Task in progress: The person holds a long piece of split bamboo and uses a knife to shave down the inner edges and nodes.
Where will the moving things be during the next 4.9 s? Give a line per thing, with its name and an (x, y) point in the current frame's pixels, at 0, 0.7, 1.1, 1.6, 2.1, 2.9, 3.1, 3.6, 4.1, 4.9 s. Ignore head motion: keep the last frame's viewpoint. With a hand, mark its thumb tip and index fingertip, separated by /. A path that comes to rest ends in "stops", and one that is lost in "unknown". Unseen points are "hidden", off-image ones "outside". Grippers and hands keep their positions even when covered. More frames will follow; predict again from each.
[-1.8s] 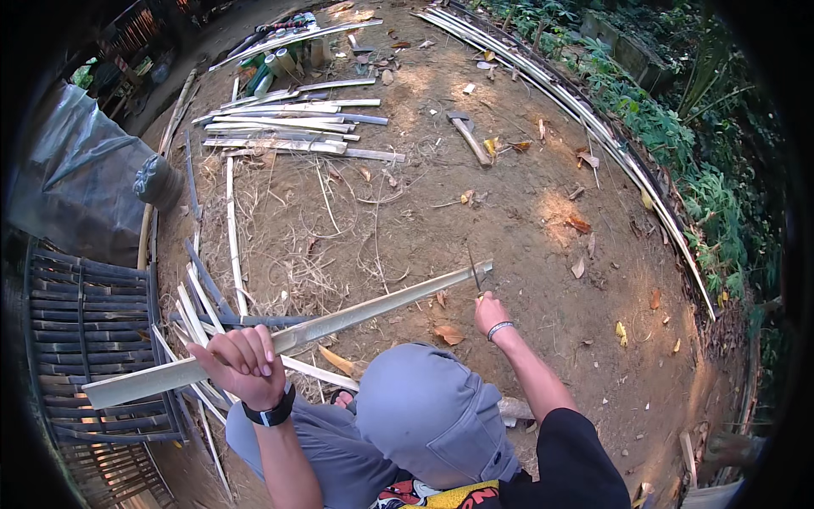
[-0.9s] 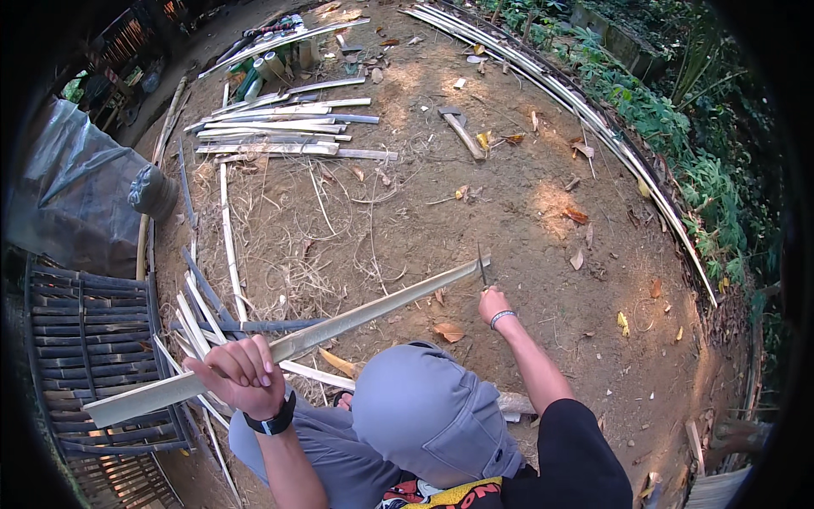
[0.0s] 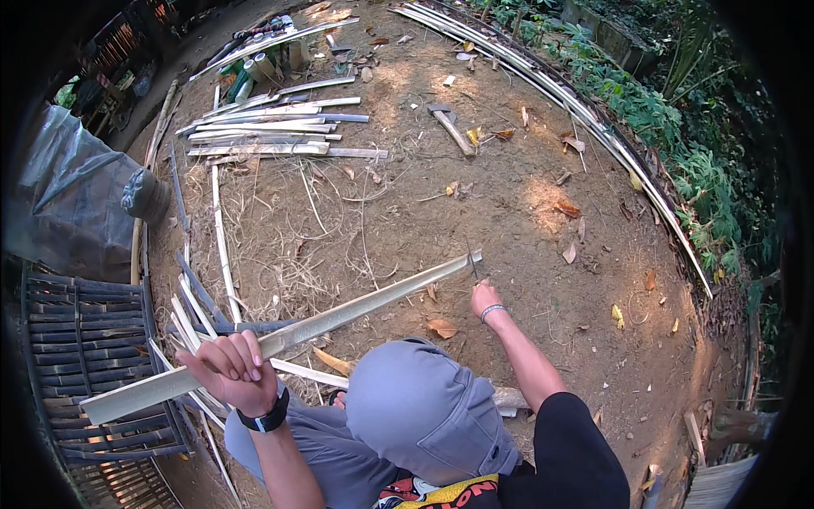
long split bamboo strip: (305, 330) (318, 318) (304, 328) (306, 325) (303, 325) (296, 331) (307, 323) stops
knife with yellow handle: (474, 268) (491, 268) (464, 265) (484, 268) (486, 266) (471, 264) (494, 265) (454, 279) (460, 274) (433, 290)
left hand: (176, 355)/(225, 376) (181, 337)/(229, 361) (176, 356)/(223, 378) (179, 348)/(226, 371) (178, 348)/(223, 371) (176, 352)/(222, 375) (182, 340)/(230, 367) (179, 327)/(216, 349) (181, 330)/(214, 346) (189, 334)/(221, 350)
right hand: (476, 288)/(483, 288) (485, 287)/(493, 286) (470, 288)/(479, 285) (483, 285)/(490, 284) (481, 287)/(487, 288) (475, 281)/(478, 282) (490, 289)/(494, 289) (456, 292)/(467, 293) (456, 297)/(465, 298) (433, 318)/(445, 316)

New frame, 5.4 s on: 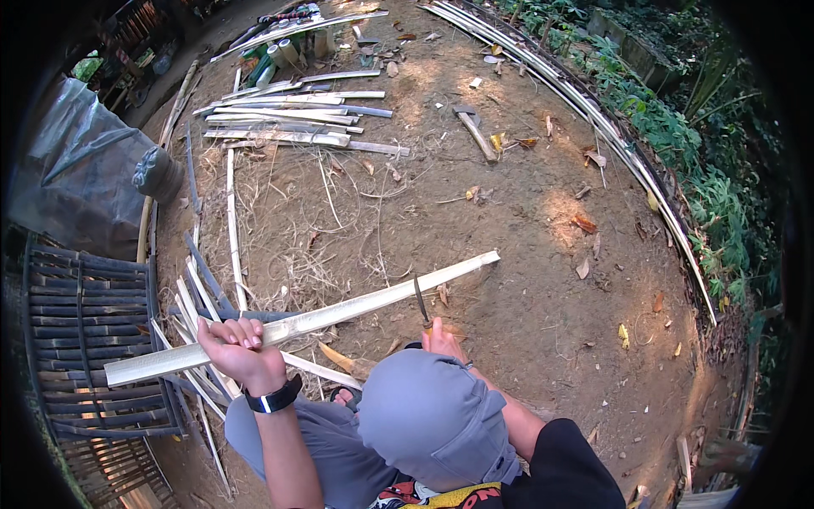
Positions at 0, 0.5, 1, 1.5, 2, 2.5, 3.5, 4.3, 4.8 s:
knife with yellow handle: (422, 305) (438, 289) (480, 273) (452, 286) (454, 285) (477, 279) (421, 299) (444, 288) (488, 268)
right hand: (426, 332)/(438, 327) (438, 312)/(449, 309) (472, 293)/(482, 294) (448, 313)/(458, 311) (453, 306)/(463, 304) (467, 300)/(477, 301) (422, 320)/(432, 310) (446, 306)/(455, 303) (471, 287)/(480, 287)

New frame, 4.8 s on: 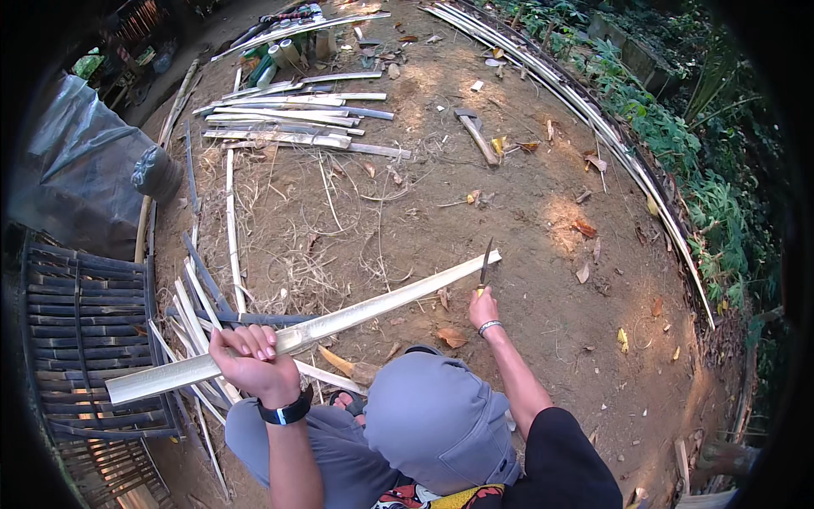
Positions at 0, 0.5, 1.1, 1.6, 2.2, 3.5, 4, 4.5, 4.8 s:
long split bamboo strip: (319, 328) (302, 340) (317, 340) (331, 339) (327, 338) (328, 347) (327, 355) (335, 357) (340, 353)
knife with yellow handle: (483, 274) (428, 297) (422, 298) (483, 272) (459, 274) (442, 289) (419, 305) (473, 279) (487, 273)
left hand: (206, 334)/(237, 355) (206, 346)/(255, 373) unknown
right hand: (466, 292)/(476, 292) (434, 317)/(446, 311) (444, 319)/(457, 315) (479, 294)/(489, 293) (474, 293)/(484, 291) (445, 323)/(459, 317) (448, 327)/(462, 322) (474, 308)/(486, 305) (483, 298)/(493, 295)

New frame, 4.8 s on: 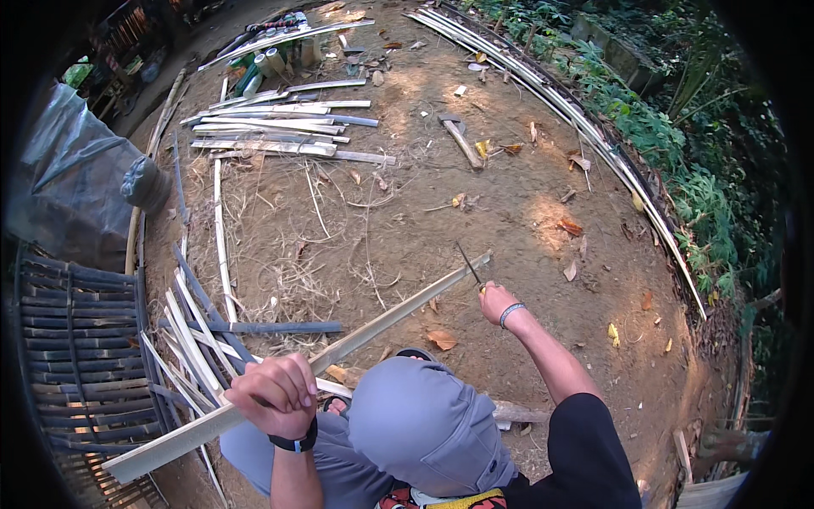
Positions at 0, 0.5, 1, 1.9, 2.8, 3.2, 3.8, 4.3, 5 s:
long split bamboo strip: (332, 354) (319, 351) (312, 350) (323, 349) (328, 346) (334, 337) (327, 332) (325, 328) (323, 335)
knife with yellow handle: (474, 274) (444, 282) (484, 267) (422, 306) (420, 303) (465, 283) (448, 280) (449, 283) (435, 286)
left hand: (216, 398)/(278, 415) (210, 391)/(273, 408) (215, 380)/(279, 402) (201, 401)/(262, 394) (197, 393)/(258, 399) (192, 384)/(256, 393) (187, 370)/(248, 385) (185, 361)/(242, 378) (187, 373)/(246, 386)
right hand: (471, 298)/(481, 295) (459, 306)/(471, 302) (481, 285)/(490, 284) (437, 329)/(451, 325) (440, 325)/(452, 322) (464, 304)/(475, 305) (452, 304)/(464, 301) (446, 313)/(457, 310) (446, 314)/(457, 310)

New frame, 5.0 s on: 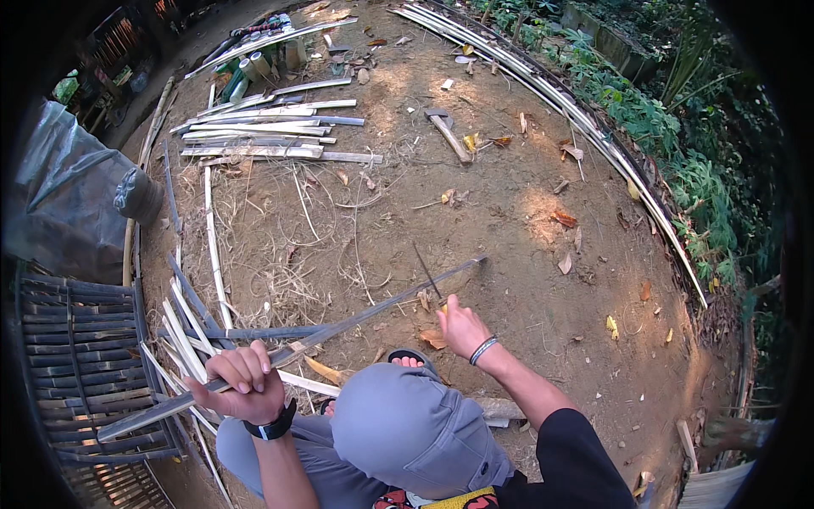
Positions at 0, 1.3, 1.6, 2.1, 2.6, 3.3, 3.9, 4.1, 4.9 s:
long split bamboo strip: (312, 340) (314, 341) (316, 336) (309, 331) (282, 339) (313, 293) (315, 312) (312, 340) (330, 315)
knife with yellow handle: (432, 284) (471, 269) (484, 264) (480, 263) (463, 269) (481, 282) (423, 296) (379, 303) (394, 287)
left hand: (179, 381)/(236, 392) (179, 382)/(240, 392) (177, 378)/(237, 389) (178, 367)/(236, 380) (180, 354)/(237, 368) (174, 376)/(189, 357) (175, 396)/(218, 411) (167, 434)/(213, 449) (176, 444)/(213, 453)
right hand: (444, 312)/(456, 308) (474, 296)/(485, 294) (481, 285)/(490, 283) (484, 283)/(494, 281) (461, 293)/(470, 294) (459, 307)/(464, 311) (426, 330)/(434, 315) (394, 335)/(398, 313) (409, 303)/(419, 294)

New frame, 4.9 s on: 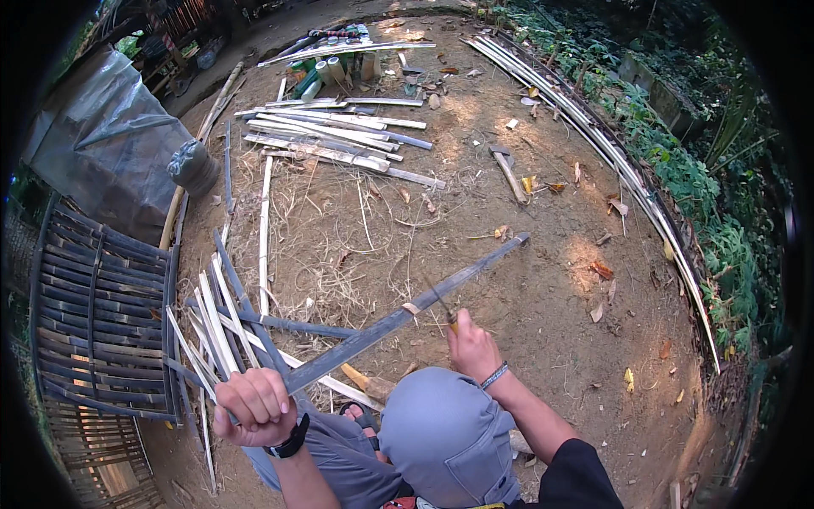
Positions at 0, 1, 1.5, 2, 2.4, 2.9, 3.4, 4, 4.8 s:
long split bamboo strip: (401, 316) (408, 313) (389, 324) (385, 322) (379, 320) (385, 318) (379, 319) (374, 313) (361, 307)
knife with yellow handle: (444, 305) (476, 282) (438, 305) (473, 278) (452, 283) (495, 264) (496, 261) (456, 293) (513, 275)
left hand: (215, 411)/(247, 427) (203, 400)/(236, 429) (179, 414)/(210, 446) (175, 400)/(205, 433) (173, 396)/(202, 428) (172, 393)/(202, 427) (171, 393)/(202, 427) (165, 378)/(193, 410) (165, 376)/(192, 379)
right hand: (454, 322)/(465, 316) (461, 316)/(472, 312) (455, 322)/(467, 316) (466, 308)/(477, 304) (459, 312)/(468, 308) (490, 291)/(499, 288) (493, 287)/(502, 285) (457, 314)/(468, 309) (495, 299)/(502, 305)

